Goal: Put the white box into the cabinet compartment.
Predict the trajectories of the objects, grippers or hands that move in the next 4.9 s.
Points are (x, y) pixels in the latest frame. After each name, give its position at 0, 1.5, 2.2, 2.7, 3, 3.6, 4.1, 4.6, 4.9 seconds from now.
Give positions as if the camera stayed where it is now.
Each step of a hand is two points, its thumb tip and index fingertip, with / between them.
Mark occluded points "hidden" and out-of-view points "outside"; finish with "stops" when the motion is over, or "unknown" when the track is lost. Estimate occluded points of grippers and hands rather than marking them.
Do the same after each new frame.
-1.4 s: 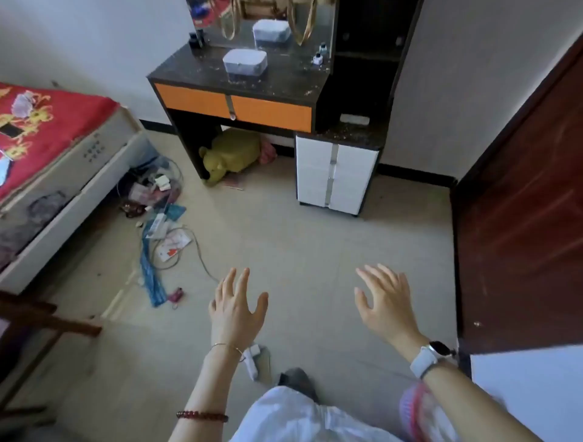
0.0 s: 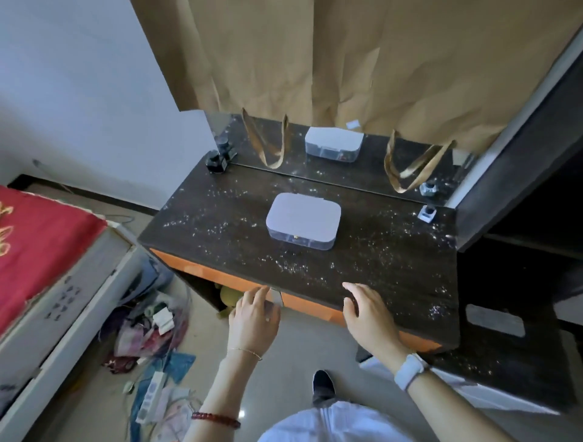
white-lidded plastic box: (303, 221) (505, 274) outside outside stops
small clear plastic case: (495, 320) (495, 320) (495, 320) (495, 320) (495, 320) (482, 317) (515, 290) (567, 276) outside
small clear bottle with black cap: (426, 213) (426, 213) (426, 213) (426, 213) (426, 213) (426, 213) (426, 213) (429, 219) (454, 230)
left hand: (276, 302)/(267, 284) (470, 268)/(462, 233) (564, 245)/(518, 218) (560, 231)/(514, 210) (523, 282)/(506, 261) (465, 299)/(445, 280) (455, 247)/(442, 233) (427, 224)/(433, 209) (458, 235)/(461, 221)
right hand: (348, 299)/(345, 287) (524, 312)/(524, 322) outside outside (554, 309)/(556, 296) (495, 323)/(488, 302) (515, 293)/(523, 281) (558, 276)/(582, 264) outside

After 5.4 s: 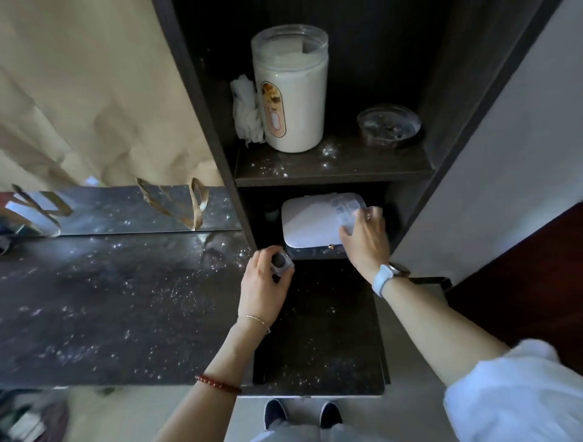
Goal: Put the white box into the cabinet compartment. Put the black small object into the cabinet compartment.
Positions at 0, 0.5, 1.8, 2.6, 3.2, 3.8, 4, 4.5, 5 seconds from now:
small clear bottle with black cap: (281, 263) (319, 230) hidden hidden hidden hidden hidden (319, 219) (319, 219)
black ink bottle: hidden hidden outside outside outside outside (33, 320) (181, 430) (273, 309)
left hand: (290, 266)/(280, 249) (324, 235)/(320, 218) outside outside outside outside outside/(10, 283) (142, 368)/(164, 346) (248, 249)/(239, 211)
right hand: (345, 225)/(358, 218) (357, 259)/(350, 234) outside outside outside outside (14, 323)/(47, 299) (160, 426)/(202, 409) (255, 309)/(290, 286)

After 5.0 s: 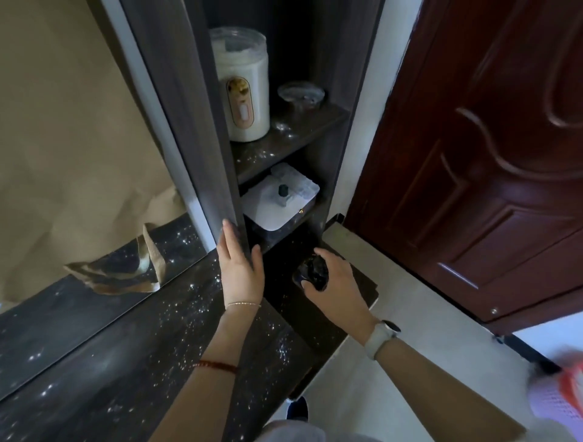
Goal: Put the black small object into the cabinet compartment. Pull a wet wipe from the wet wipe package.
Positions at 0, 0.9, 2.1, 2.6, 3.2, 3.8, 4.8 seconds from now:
black ink bottle: (312, 272) (268, 210) hidden hidden hidden hidden hidden
left hand: (256, 247)/(226, 221) (247, 237)/(217, 212) (518, 392)/(511, 372) outside outside outside outside
right hand: (302, 282)/(313, 245) (284, 243)/(271, 213) outside outside outside outside outside

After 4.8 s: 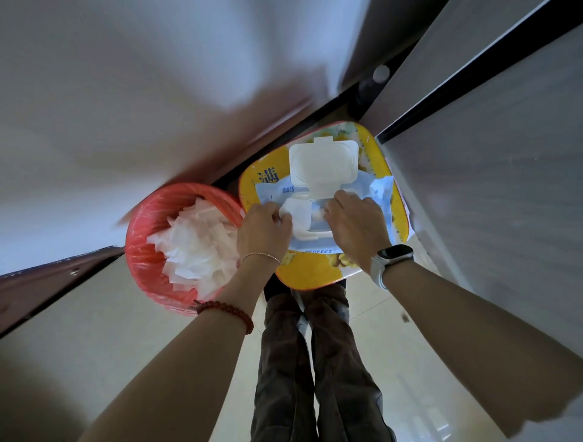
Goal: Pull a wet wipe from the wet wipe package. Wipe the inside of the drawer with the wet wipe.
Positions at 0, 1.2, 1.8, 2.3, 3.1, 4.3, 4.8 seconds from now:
white wet wipe: (319, 212) (361, 178) hidden hidden hidden outside outside
left hand: (281, 212)/(279, 226) (304, 205)/(279, 180) unknown
right hand: (342, 234)/(340, 225) (409, 126)/(400, 139) unknown

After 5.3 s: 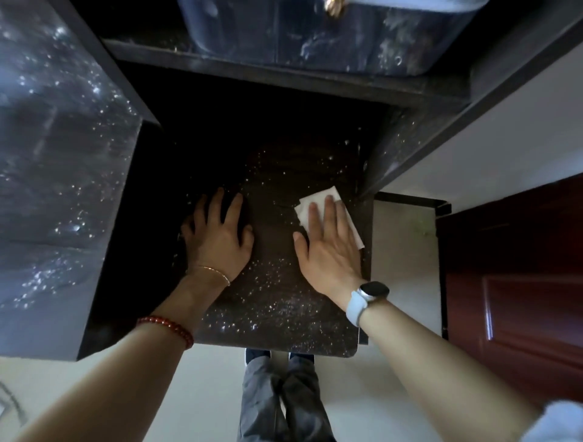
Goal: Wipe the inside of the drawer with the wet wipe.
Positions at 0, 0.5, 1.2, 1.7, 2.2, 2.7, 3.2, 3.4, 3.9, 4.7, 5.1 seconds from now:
white wet wipe: (326, 216) (338, 179) (340, 144) (316, 149) (266, 212) (229, 219) (210, 198) (210, 196) (212, 200) (198, 278) (197, 302)
left hand: (247, 225)/(236, 191) (248, 224)/(236, 192) (249, 226)/(237, 196) (247, 227)/(237, 197) (223, 228)/(218, 207) (217, 272)/(202, 250) (211, 303)/(196, 282) (205, 313)/(190, 290) (201, 344)/(187, 314) (173, 370)/(169, 339) (150, 375)/(145, 342)
right hand: (297, 229)/(316, 197) (312, 181)/(343, 166) (321, 150)/(341, 133) (298, 155)/(309, 128) (255, 233)/(235, 205) (225, 242)/(202, 219) (205, 223)/(192, 188) (199, 220)/(191, 181) (202, 221)/(190, 186) (203, 290)/(174, 285) (189, 336)/(176, 314)

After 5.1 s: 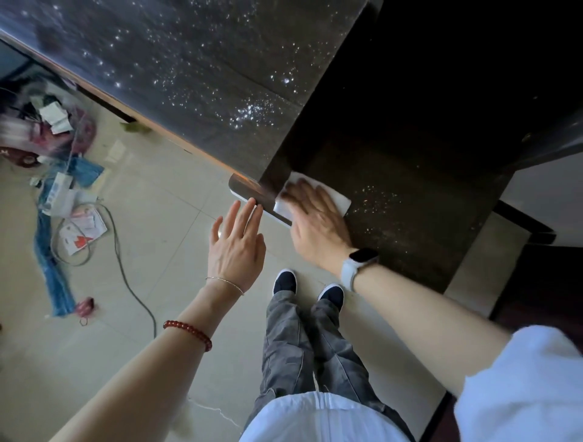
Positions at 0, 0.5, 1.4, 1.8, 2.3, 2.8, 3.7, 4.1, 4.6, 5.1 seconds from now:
white wet wipe: (310, 198) (375, 218) (365, 201) (474, 197) (475, 151) (485, 184) (394, 254) (298, 212) (295, 224) (269, 214)
left hand: (259, 235)/(257, 212) (256, 233)/(259, 207) (303, 237)/(303, 221) (350, 209)/(348, 182) (353, 211)/(348, 182) (350, 212)/(347, 183) (286, 234)/(291, 217) (247, 220)/(238, 183) (244, 220)/(238, 180) (235, 215)/(237, 184)
right hand: (297, 220)/(286, 201) (360, 238)/(357, 207) (346, 219)/(345, 188) (450, 207)/(470, 186) (452, 152)/(479, 134) (465, 194)/(492, 173) (372, 266)/(397, 244) (284, 234)/(287, 200) (288, 259)/(273, 221) (284, 252)/(274, 213)

